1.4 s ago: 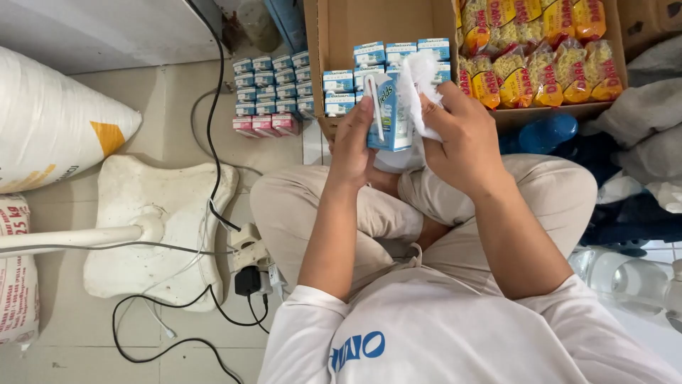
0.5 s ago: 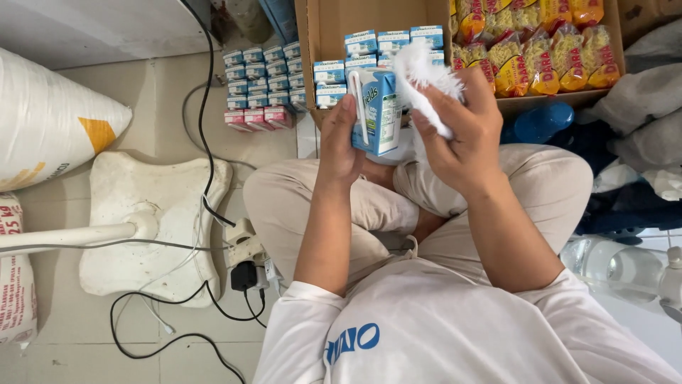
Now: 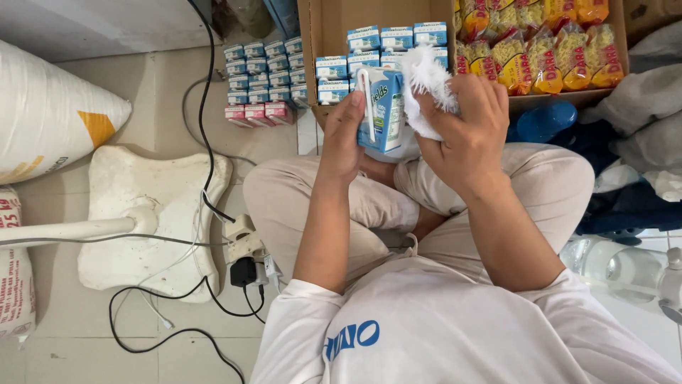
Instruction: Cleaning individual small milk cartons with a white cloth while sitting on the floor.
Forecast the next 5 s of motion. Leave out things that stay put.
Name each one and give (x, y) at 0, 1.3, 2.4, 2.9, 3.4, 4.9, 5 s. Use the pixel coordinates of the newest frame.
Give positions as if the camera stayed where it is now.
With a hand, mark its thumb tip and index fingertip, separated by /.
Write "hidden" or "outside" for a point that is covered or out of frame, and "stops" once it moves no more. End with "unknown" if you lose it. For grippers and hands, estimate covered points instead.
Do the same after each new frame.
small blue milk carton: (379, 109) (373, 95) (385, 117) (380, 112) (380, 114) (368, 110) (364, 113)
white cloth: (425, 87) (405, 132) (414, 98) (411, 102) (408, 104) (443, 123) (454, 118)
left hand: (354, 91)/(381, 95) (351, 84)/(371, 76) (369, 99)/(384, 89) (362, 99)/(378, 97) (361, 101)/(373, 95) (357, 130)/(385, 88) (355, 126)/(379, 97)
right hand: (421, 99)/(423, 107) (408, 146)/(402, 150) (401, 132)/(404, 108) (404, 129)/(397, 93) (399, 127)/(393, 102) (467, 128)/(467, 99) (504, 110)/(481, 117)

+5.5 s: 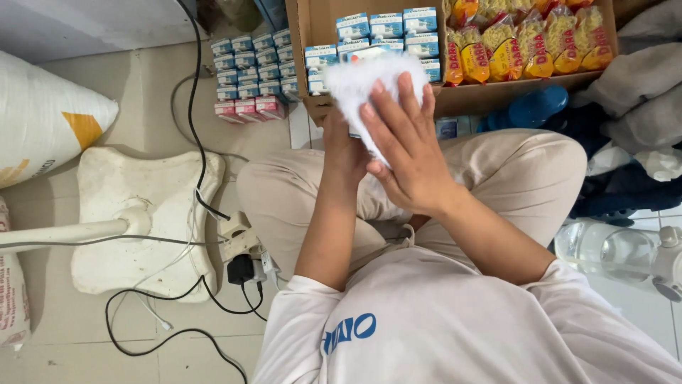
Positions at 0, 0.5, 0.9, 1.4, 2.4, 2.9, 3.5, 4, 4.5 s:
small blue milk carton: (358, 94) (359, 67) (381, 91) (371, 102) (380, 118) (377, 116) (386, 120) (394, 125) (388, 128)
white cloth: (368, 91) (384, 95) (428, 114) (412, 81) (433, 102) (428, 109) (435, 117) (442, 102) (439, 136)
left hand: (357, 101)/(376, 107) (364, 98)/(367, 78) (390, 121)/(370, 69) (364, 123)/(367, 85) (388, 146)/(376, 85) (386, 141)/(377, 83) (394, 139)/(377, 84) (396, 146)/(392, 98) (392, 153)/(390, 94)
right hand: (373, 168)/(365, 109) (387, 164)/(371, 119) (472, 71)/(445, 73) (378, 155)/(378, 108) (411, 133)/(424, 117) (404, 134)/(422, 122) (414, 135)/(426, 111) (444, 104)/(426, 115) (436, 145)/(428, 146)

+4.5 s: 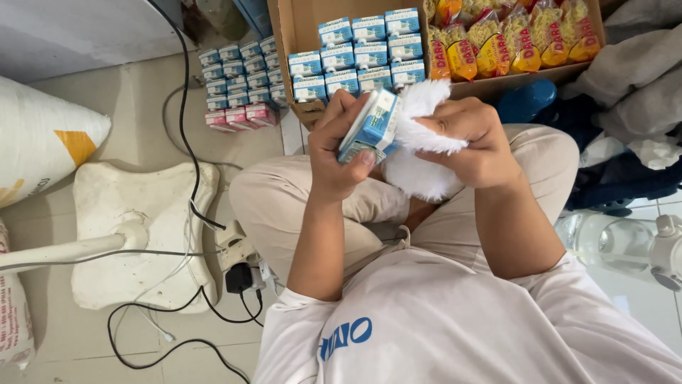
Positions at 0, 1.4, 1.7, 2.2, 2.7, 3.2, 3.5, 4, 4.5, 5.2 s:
small blue milk carton: (370, 128) (369, 128) (356, 127) (326, 103) (339, 103) (337, 104) (349, 110) (355, 111) (357, 108) (369, 106)
white cloth: (422, 133) (378, 85) (379, 74) (371, 102) (378, 122) (365, 102) (375, 102) (378, 105) (383, 110) (415, 76)
left hand: (376, 153)/(370, 94) (383, 139)/(371, 97) (354, 138)/(361, 98) (338, 117)/(331, 91) (325, 94)/(330, 60) (316, 91)/(319, 66) (328, 100)/(329, 70) (335, 97)/(341, 79) (343, 92)/(344, 69) (363, 92)/(359, 66)
right hand: (420, 143)/(411, 145) (354, 143)/(382, 86) (350, 152)/(381, 98) (364, 140)/(366, 130) (379, 124)/(378, 128) (385, 132)/(384, 133) (403, 122)/(395, 127) (408, 121)/(394, 126) (375, 127)/(399, 144) (442, 92)/(420, 94)

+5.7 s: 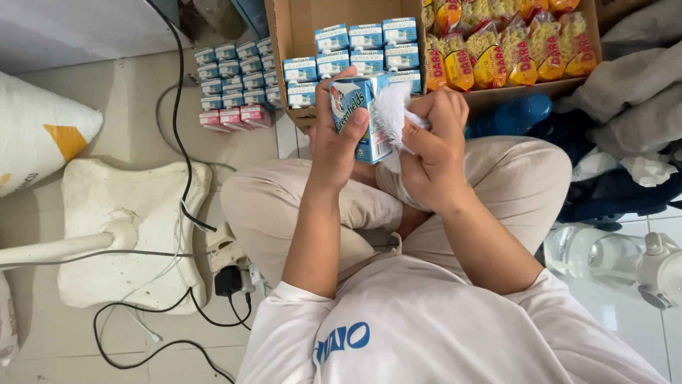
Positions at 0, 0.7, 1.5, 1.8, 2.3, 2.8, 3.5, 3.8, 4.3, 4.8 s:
small blue milk carton: (360, 116) (357, 116) (372, 111) (340, 105) (358, 122) (363, 125) (350, 127) (345, 131) (343, 131) (342, 140)
white cloth: (391, 117) (395, 118) (406, 143) (385, 146) (397, 108) (410, 96) (376, 126) (378, 140) (372, 145) (368, 146)
left hand: (361, 109)/(351, 74) (370, 113)/(343, 75) (390, 113)/(350, 73) (345, 104)/(319, 70) (353, 109)/(345, 82) (368, 118)/(349, 82) (338, 105)/(338, 85) (322, 110)/(334, 87) (308, 111)/(339, 87) (307, 122)/(336, 94)
right hand: (411, 123)/(415, 146) (401, 128)/(410, 150) (403, 138)/(405, 147) (389, 150)/(407, 166) (415, 108)/(407, 125) (423, 101)/(415, 117) (384, 131)/(378, 143) (390, 140)/(391, 154) (385, 143)/(388, 152) (390, 146)/(383, 155)

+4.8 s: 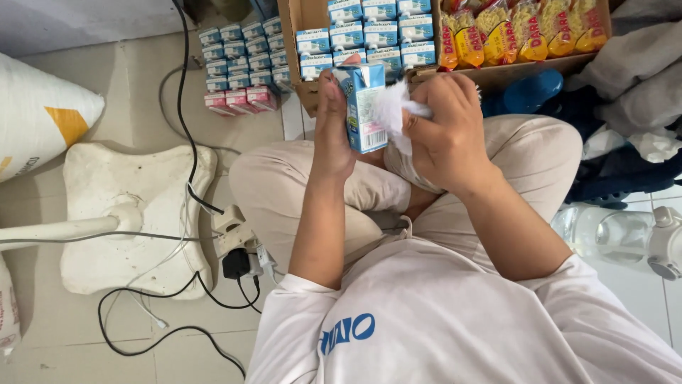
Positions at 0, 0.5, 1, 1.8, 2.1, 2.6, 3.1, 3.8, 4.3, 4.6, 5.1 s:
small blue milk carton: (362, 108) (360, 110) (358, 111) (353, 116) (377, 116) (383, 108) (382, 100) (375, 109) (377, 115) (384, 125) (394, 121)
white cloth: (391, 111) (391, 131) (398, 154) (397, 149) (416, 115) (415, 138) (417, 123) (395, 118) (398, 113) (412, 102) (420, 142)
left hand: (330, 87)/(356, 62) (336, 94)/(349, 61) (328, 97)/(343, 67) (322, 102)/(346, 69) (358, 100)/(364, 70) (362, 95)/(370, 63) (354, 80)/(371, 51) (343, 85)/(370, 69) (348, 92)/(368, 79) (361, 101)/(381, 84) (365, 103)/(384, 86)
right hand: (413, 110)/(405, 121) (408, 135)/(405, 148) (418, 155)/(407, 162) (417, 157)/(406, 172) (428, 119)/(420, 137) (434, 144)/(430, 158) (435, 126)/(431, 142) (412, 128)/(393, 130) (420, 116)/(399, 124) (438, 115)/(414, 120) (442, 152)/(421, 160)

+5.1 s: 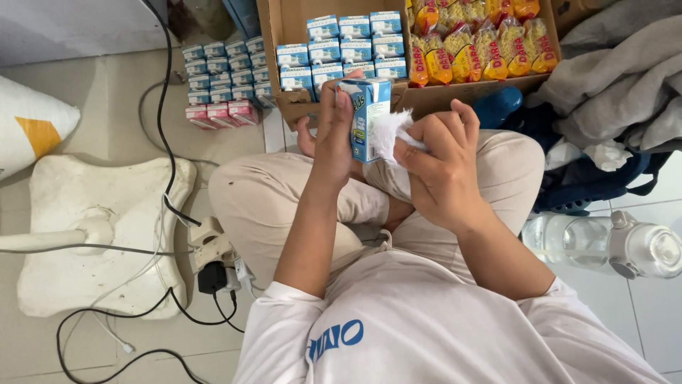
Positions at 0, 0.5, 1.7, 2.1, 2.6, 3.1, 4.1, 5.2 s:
small blue milk carton: (367, 117) (379, 113) (404, 169) (373, 118) (362, 82) (363, 61) (369, 29) (334, 9)
white cloth: (391, 137) (407, 159) (428, 227) (409, 178) (399, 99) (387, 86) (390, 14) (360, 50)
left hand: (340, 99)/(357, 87) (348, 92)/(352, 70) (373, 152)/(397, 120) (336, 94)/(368, 85) (323, 57)/(347, 68) (328, 30)/(351, 43) outside outside
right hand: (411, 145)/(393, 154) (430, 165)/(414, 176) (455, 231)/(435, 243) (438, 176)/(411, 190) (426, 104)/(398, 105) (412, 90)/(384, 84) (405, 19)/(393, 33) (378, 61)/(362, 67)

